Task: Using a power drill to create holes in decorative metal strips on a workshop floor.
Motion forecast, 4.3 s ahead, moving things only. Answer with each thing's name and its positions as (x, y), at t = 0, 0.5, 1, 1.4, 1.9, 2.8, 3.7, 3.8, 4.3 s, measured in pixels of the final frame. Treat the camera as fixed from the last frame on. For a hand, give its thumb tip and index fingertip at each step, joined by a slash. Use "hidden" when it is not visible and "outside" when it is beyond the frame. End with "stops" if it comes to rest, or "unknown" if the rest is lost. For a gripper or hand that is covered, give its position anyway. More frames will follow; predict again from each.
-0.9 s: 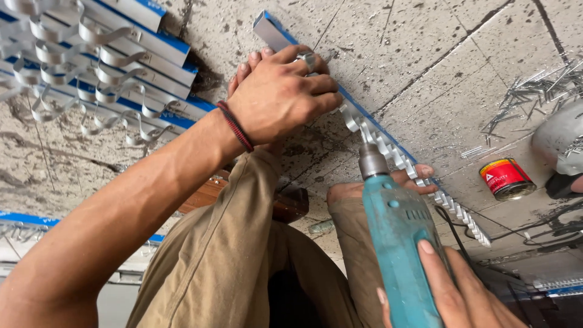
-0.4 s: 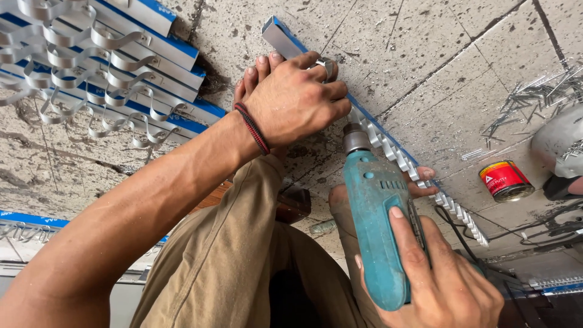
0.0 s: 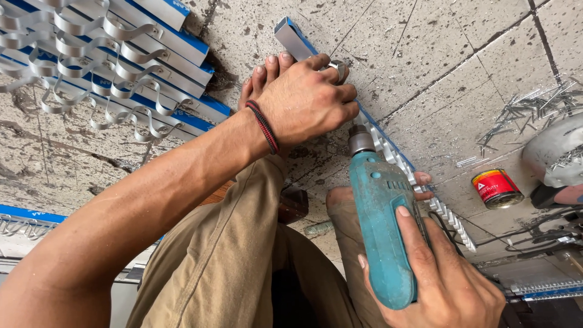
teal power drill: (386, 223) (369, 215) (370, 222) (375, 223) (401, 239) (370, 219) (366, 215) (366, 214) (365, 203)
long metal rail with wavy strip and blue film: (383, 143) (389, 145) (399, 150) (402, 155) (391, 153) (373, 139) (428, 149) (429, 148) (432, 153)
left hand: (338, 108)/(336, 104) (338, 105)/(340, 102) (338, 109)/(341, 104) (340, 110)/(343, 106) (336, 93)/(355, 77) (325, 93)/(326, 83) (341, 87)/(360, 78) (343, 87)/(359, 78) (340, 92)/(359, 82)
right hand: (373, 259)/(406, 213) (362, 252)/(372, 196) (367, 273)/(374, 202) (369, 272)/(376, 204) (381, 293)/(425, 239) (360, 257)/(392, 204) (383, 233)/(369, 188) (376, 233)/(371, 187) (361, 239)/(371, 178)

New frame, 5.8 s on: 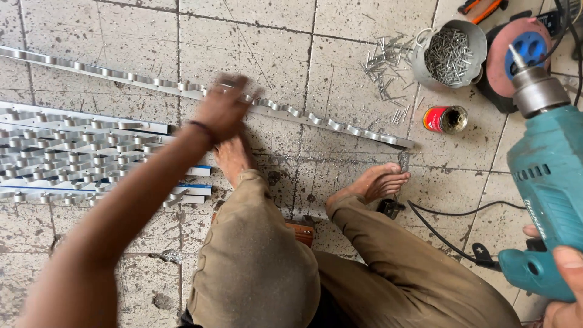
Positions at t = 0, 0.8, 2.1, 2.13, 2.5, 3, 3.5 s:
long metal rail with wavy strip and blue film: (202, 92) (52, 90) (8, 117) (8, 116) (2, 118) (5, 131) (2, 139)
left hand: (241, 108)/(263, 87) (124, 96)/(123, 92) (133, 125)/(124, 121) (133, 125)/(123, 121) (129, 124)/(119, 125) (135, 135)/(119, 133) (150, 169)/(127, 149)
right hand: (565, 258)/(559, 216) (204, 163)/(197, 145) (214, 171)/(201, 153) (212, 171)/(201, 152) (206, 169)/(201, 150) (214, 177)/(202, 154) (227, 179)/(204, 157)

